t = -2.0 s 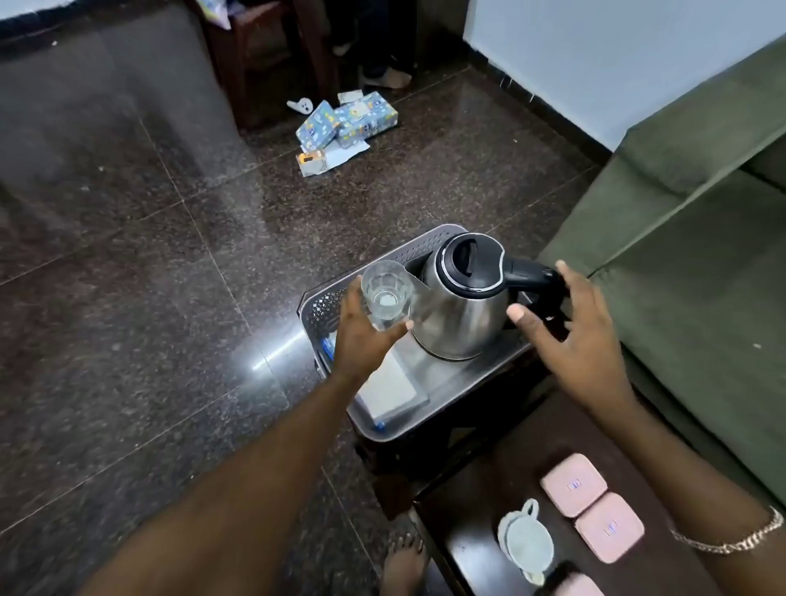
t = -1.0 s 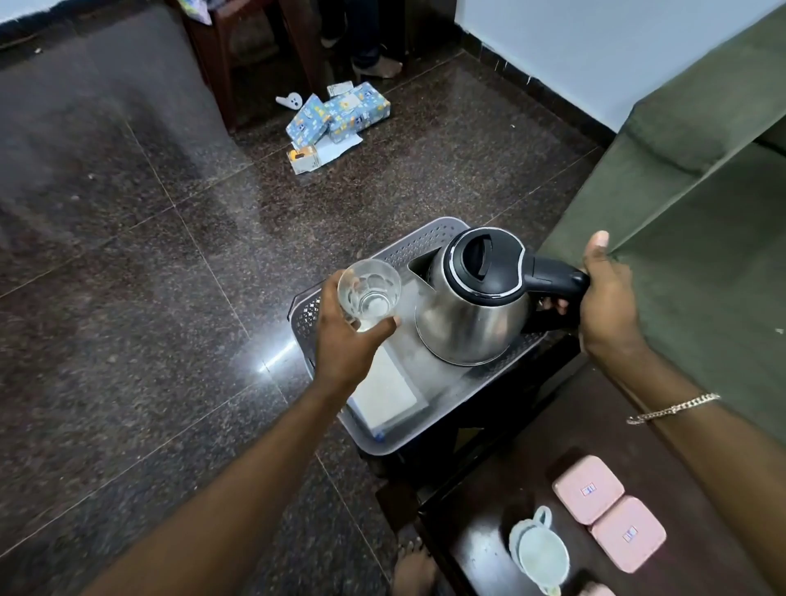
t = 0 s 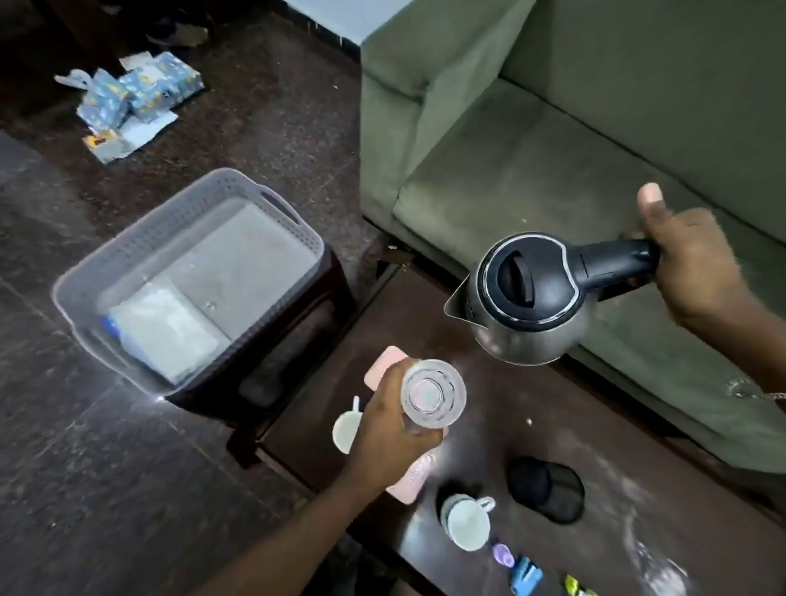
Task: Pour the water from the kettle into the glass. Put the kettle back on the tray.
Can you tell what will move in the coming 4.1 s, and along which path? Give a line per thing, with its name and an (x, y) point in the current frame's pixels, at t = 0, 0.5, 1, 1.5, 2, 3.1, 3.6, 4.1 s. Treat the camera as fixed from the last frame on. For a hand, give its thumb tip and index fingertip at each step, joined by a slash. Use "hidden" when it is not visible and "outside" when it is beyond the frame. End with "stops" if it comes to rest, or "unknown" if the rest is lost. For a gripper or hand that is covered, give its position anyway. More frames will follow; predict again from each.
steel kettle with black handle: (531, 299) (583, 389) (582, 413) (584, 426) (588, 430) (582, 428) (594, 421) (578, 377)
clear drinking glass: (432, 393) (483, 437) stops
left hand: (442, 430)/(423, 365) (492, 476)/(479, 415) (491, 476)/(478, 417) (493, 474)/(479, 417) (493, 476)/(478, 418) (493, 474)/(478, 418) (507, 483)/(479, 409) (534, 448)/(496, 361)
right hand: (651, 181)/(612, 262) (626, 315)/(666, 364) (599, 369)/(625, 401) (589, 390)/(633, 422) (593, 392)/(631, 426) (591, 382)/(611, 422) (628, 358)/(686, 409) (667, 304)/(666, 359)

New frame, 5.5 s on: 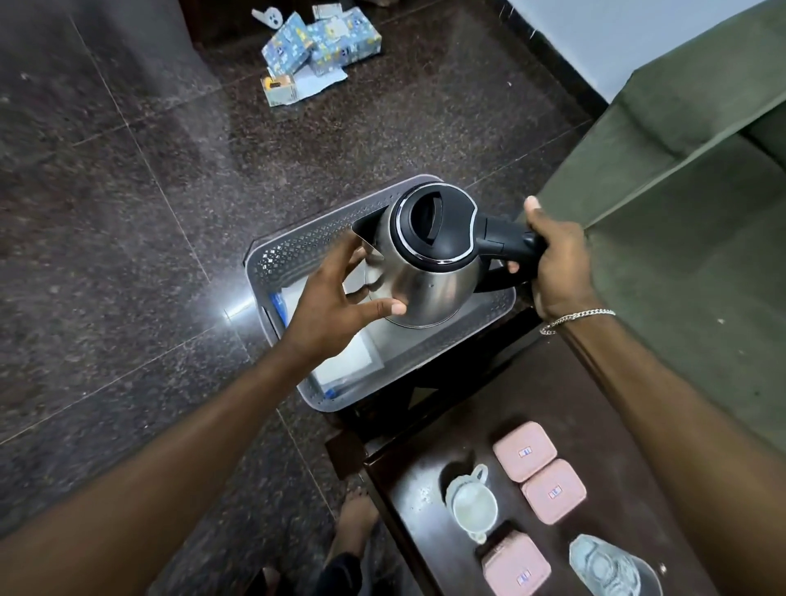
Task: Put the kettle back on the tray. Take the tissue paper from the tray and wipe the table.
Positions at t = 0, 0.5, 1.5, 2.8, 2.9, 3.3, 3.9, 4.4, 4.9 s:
clear zip bag with blue seal: (338, 350) (338, 350) (322, 331) (614, 504) (653, 542) outside outside outside outside
white tissue paper: (341, 353) (341, 353) (324, 329) (646, 502) (686, 543) outside outside outside outside
left hand: (406, 305)/(379, 241) (407, 303)/(380, 235) (320, 300)/(305, 298) (574, 491)/(580, 483) (626, 516)/(626, 515) outside outside outside outside
right hand: (520, 199)/(513, 245) (518, 205)/(506, 248) (309, 373)/(333, 347) (645, 526)/(708, 483) (719, 580)/outside outside outside outside outside

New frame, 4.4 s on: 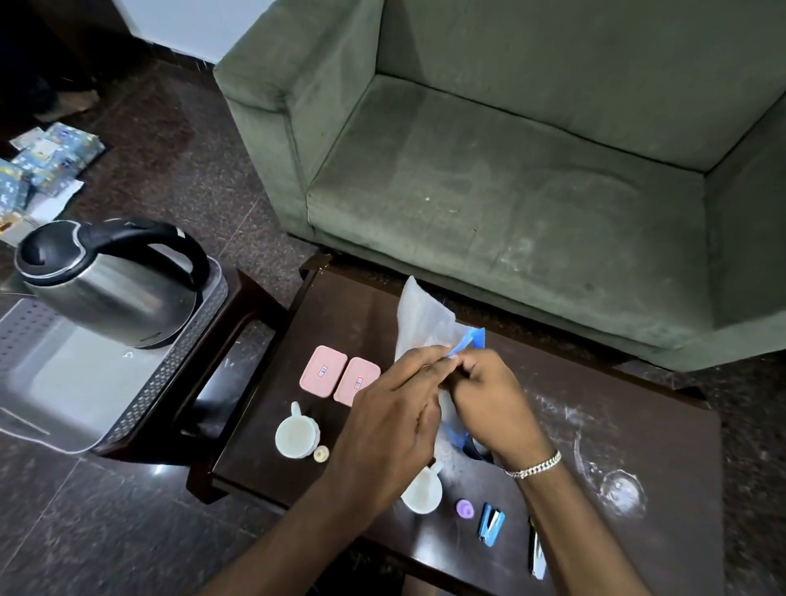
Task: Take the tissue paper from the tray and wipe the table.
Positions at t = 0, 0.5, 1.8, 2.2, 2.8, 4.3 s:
clear zip bag with blue seal: (436, 338) (428, 334) (388, 366) (401, 379) (414, 390) (465, 356)
white tissue paper: (426, 322) (417, 318) (496, 378) (546, 435) (502, 431) (513, 438)
left hand: (424, 391)/(452, 356) (403, 388)/(429, 351) (356, 367)/(375, 335) (367, 380)/(384, 348) (384, 386)/(395, 362) (434, 362)/(412, 298)
right hand: (455, 383)/(443, 393) (422, 360)/(430, 376) (511, 370)/(508, 371) (572, 435)/(556, 421) (510, 437)/(512, 437) (519, 365)/(567, 315)

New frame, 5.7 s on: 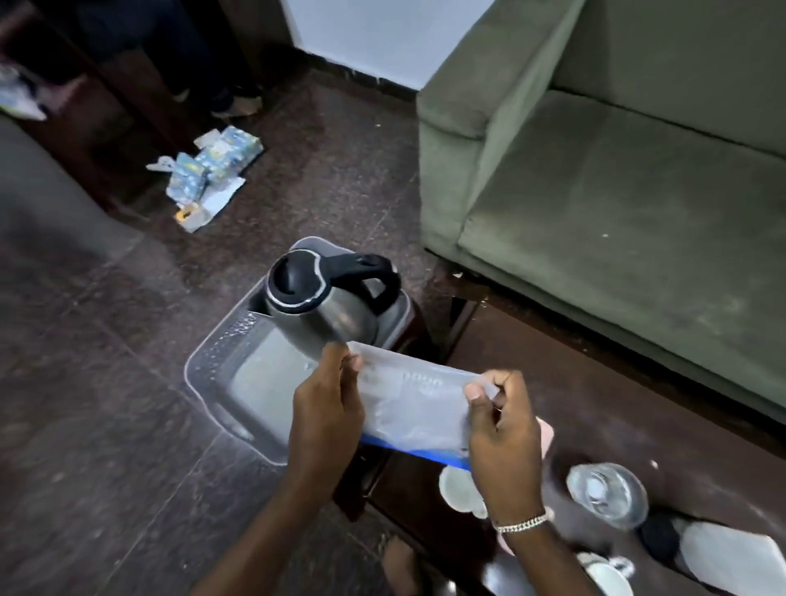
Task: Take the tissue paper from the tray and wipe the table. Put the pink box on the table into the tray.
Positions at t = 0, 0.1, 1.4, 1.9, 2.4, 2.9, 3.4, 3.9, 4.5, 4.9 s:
clear zip bag with blue seal: (415, 406) (366, 400) (269, 389) (274, 398) (264, 406) stops
pink box: (484, 414) (484, 414) (484, 414) (484, 414) (484, 414) (484, 414) (494, 425) (467, 405) (262, 388) (264, 390)
pink box: (544, 436) (544, 436) (544, 436) (544, 436) (544, 436) (544, 436) (518, 438) (503, 422) (294, 402) (292, 410)
left hand: (352, 361)/(351, 366) (307, 356)/(308, 361) (271, 393)/(276, 370) (265, 399)/(275, 369) (283, 404)/(283, 368) (427, 432)/(431, 390) (479, 448)/(506, 393) (457, 420)/(481, 372) (242, 420)/(284, 355) (248, 422)/(287, 362)
right hand: (475, 385)/(478, 388) (422, 383)/(428, 379) (275, 413)/(277, 400) (284, 416)/(286, 410) (305, 435)/(302, 418) (485, 440)/(485, 421) (507, 464)/(541, 409) (494, 451)/(529, 398) (270, 434)/(319, 382) (275, 443)/(317, 393)

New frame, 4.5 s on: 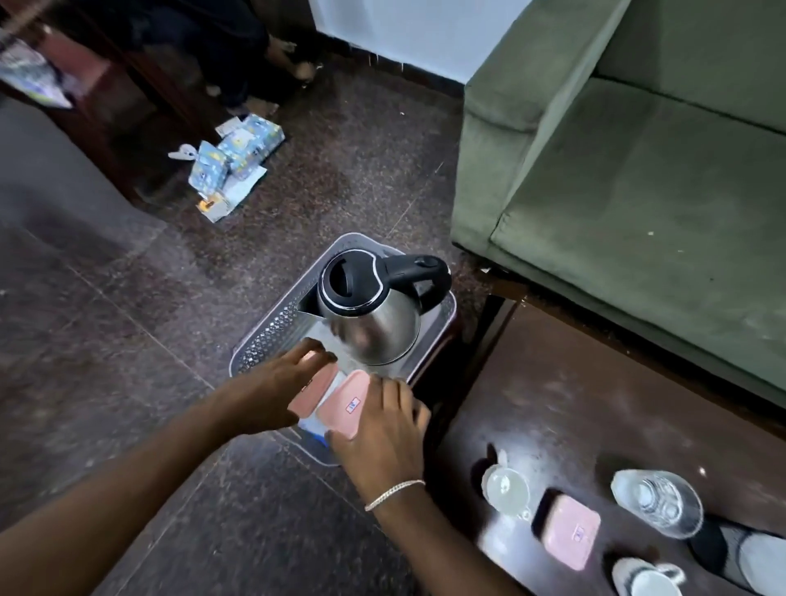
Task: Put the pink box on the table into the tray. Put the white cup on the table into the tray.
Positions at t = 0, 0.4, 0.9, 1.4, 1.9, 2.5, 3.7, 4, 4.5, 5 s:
pink box: (571, 531) (571, 531) (571, 531) (571, 531) (571, 531) (572, 533) (361, 421) (281, 370) (284, 363) (285, 364)
white cup: (647, 580) (647, 580) (647, 580) (647, 580) (647, 580) (651, 592) (474, 461) (389, 392) (371, 380) (370, 381)
left hand: (295, 420)/(334, 356) (296, 421)/(333, 361) (294, 421)/(336, 357) (366, 459)/(382, 383) (522, 551)/(528, 478) outside/(566, 507) (351, 479)/(362, 393) (270, 414)/(284, 340) (257, 382)/(287, 338) (264, 376)/(294, 331)
right hand: (326, 436)/(372, 384) (325, 443)/(364, 394) (323, 436)/(358, 386) (411, 467)/(454, 411) (576, 580)/(600, 522) outside/(659, 580) (458, 493)/(481, 428) (376, 419)/(392, 368) (373, 402)/(368, 372) (373, 400)/(371, 368)

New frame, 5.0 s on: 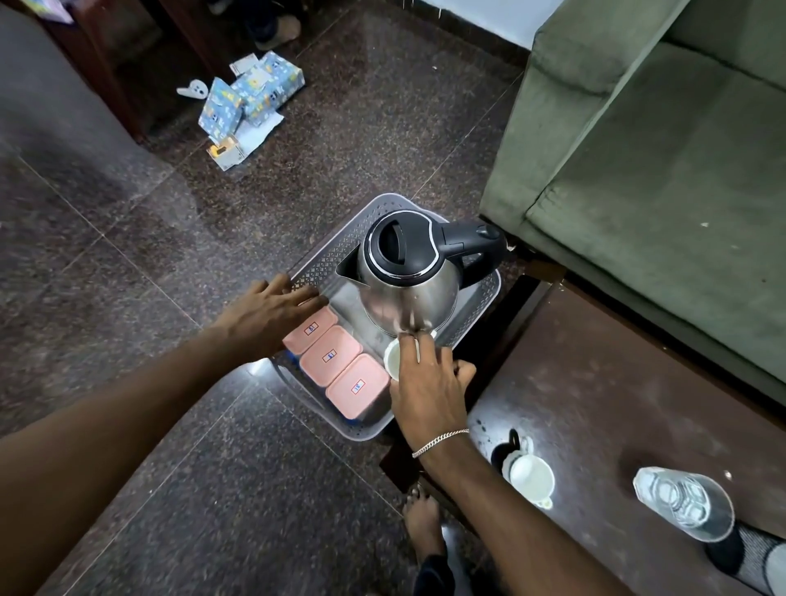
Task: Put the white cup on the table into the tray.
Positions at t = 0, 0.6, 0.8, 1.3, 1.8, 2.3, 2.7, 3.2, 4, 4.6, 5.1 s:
white cup: (529, 476) (529, 476) (529, 476) (529, 476) (529, 476) (534, 477) (528, 475) (384, 395) (331, 283) (339, 292) (335, 291)
small cream-colored bottle: (547, 503) (547, 503) (547, 503) (547, 503) (547, 503) (550, 500) (551, 486) (455, 414) (355, 376) stops
left hand: (288, 341)/(323, 295) (282, 351)/(321, 289) (282, 365)/(314, 287) (431, 429)/(403, 373) (552, 529)/(547, 449) (536, 507)/(538, 449) (528, 501)/(530, 438) (383, 432)/(389, 361) (330, 305)/(336, 259) (335, 313)/(344, 285) (329, 323)/(327, 259)
right hand: (406, 377)/(406, 343) (404, 377)/(405, 333) (404, 378)/(405, 333) (488, 432)/(508, 383) (603, 547)/(610, 507) (556, 513)/(559, 493) (557, 498)/(557, 490) (461, 425)/(468, 420) (357, 386)/(366, 375) (356, 389)/(367, 381) (369, 391)/(382, 378)

